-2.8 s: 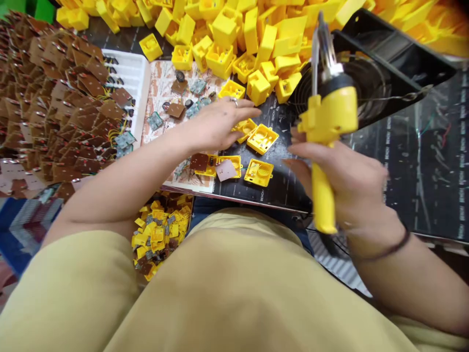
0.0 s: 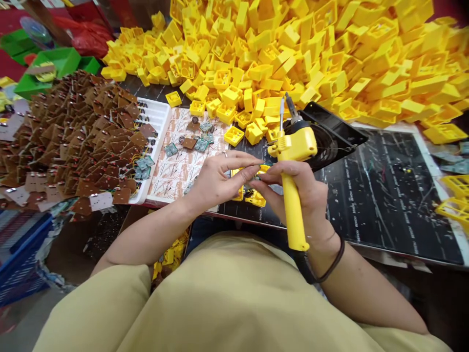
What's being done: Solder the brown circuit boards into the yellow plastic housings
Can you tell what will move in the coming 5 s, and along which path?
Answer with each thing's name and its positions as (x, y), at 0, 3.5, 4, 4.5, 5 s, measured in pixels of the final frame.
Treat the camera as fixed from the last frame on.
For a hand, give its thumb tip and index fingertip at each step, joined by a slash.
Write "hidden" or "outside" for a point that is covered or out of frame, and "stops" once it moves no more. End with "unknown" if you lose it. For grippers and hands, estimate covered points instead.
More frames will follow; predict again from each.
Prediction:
yellow soldering gun: (295, 149) (285, 195) (295, 190) (289, 170) (284, 154)
brown circuit board with wires: (258, 174) hidden hidden (210, 181) (210, 181)
left hand: (262, 167)/(266, 168) (231, 175)/(232, 180) (232, 176)/(232, 182) (227, 160)/(227, 163) (200, 111)/(198, 111)
right hand: (255, 183)/(269, 176) (291, 213)/(294, 207) (296, 210)/(304, 201) unknown

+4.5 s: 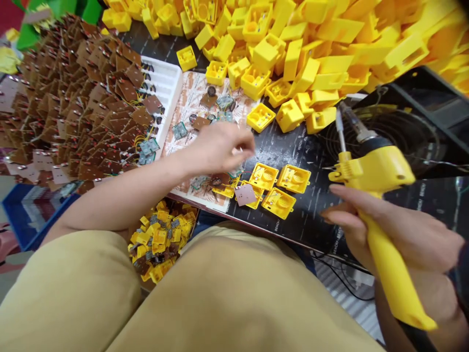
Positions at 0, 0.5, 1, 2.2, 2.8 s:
yellow soldering gun: (334, 181) (330, 153) (357, 141) (329, 66) (352, 105)
brown circuit board with wires: (209, 100) (209, 100) (221, 105) hidden (276, 128)
left hand: (244, 151)/(244, 153) (216, 77)/(212, 78) (221, 76)/(215, 80) unknown

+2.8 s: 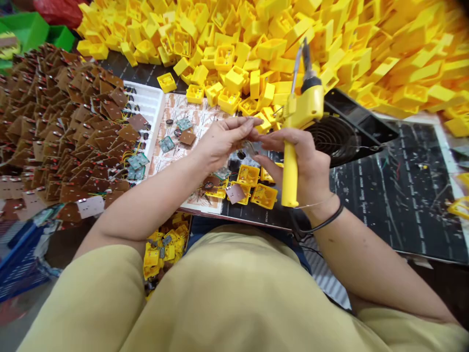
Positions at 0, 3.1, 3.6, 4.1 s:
yellow soldering gun: (300, 112) (323, 199) (330, 201) (337, 204)
left hand: (252, 124)/(261, 127) (264, 169)/(260, 169) (263, 168)/(259, 170) (263, 176)/(259, 178)
right hand: (259, 157)/(269, 138) (321, 212)/(338, 218) unknown

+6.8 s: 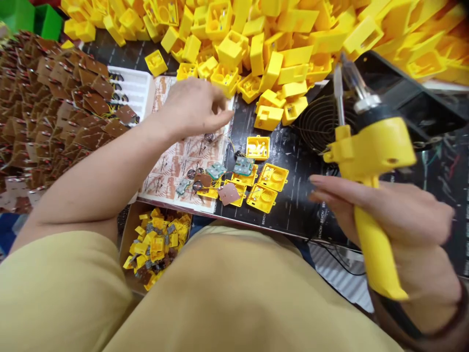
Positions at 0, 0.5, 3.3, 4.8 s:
yellow soldering gun: (369, 154) (271, 110) (315, 169) hidden
left hand: (233, 112)/(234, 109) (227, 135)/(231, 134) (241, 142)/(245, 142) (237, 146)/(244, 140)
right hand: (315, 191)/(303, 179) (255, 152)/(255, 137) (313, 191)/(346, 155) unknown

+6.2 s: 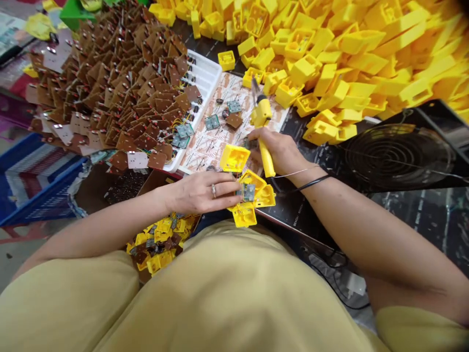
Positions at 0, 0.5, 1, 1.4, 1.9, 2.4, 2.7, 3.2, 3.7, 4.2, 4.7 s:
yellow soldering gun: (261, 115) (277, 49) outside outside outside (363, 162) (349, 162) (354, 172) (343, 175) (305, 169) (324, 171)
yellow plastic housing: hidden hidden hidden hidden (305, 138) (305, 138) (298, 181) (302, 188) (300, 189) (278, 185) (289, 188)
yellow plastic housing: hidden hidden hidden hidden hidden hidden (266, 169) (277, 172) (280, 183) hidden hidden
yellow plastic housing: hidden hidden hidden hidden hidden (237, 123) (237, 123) (237, 123) (237, 123) (243, 140) (267, 177)
left hand: (226, 202)/(240, 202) (179, 212)/(178, 195) (309, 128)/(316, 127) (364, 118)/(380, 108) (296, 128)/(298, 120) (274, 157)/(287, 146) (267, 163)/(269, 158) (280, 187)/(280, 170) (275, 192)/(292, 165) (242, 149)/(242, 142) (261, 186)/(278, 162)
right hand: (247, 148)/(247, 139) (236, 112)/(250, 89) (427, 178)/outside (450, 186)/outside (443, 171)/outside (307, 194)/(326, 176) (302, 191)/(312, 177) (307, 198)/(320, 182) (302, 200)/(311, 185) (282, 193)/(284, 182) (291, 197)/(295, 182)

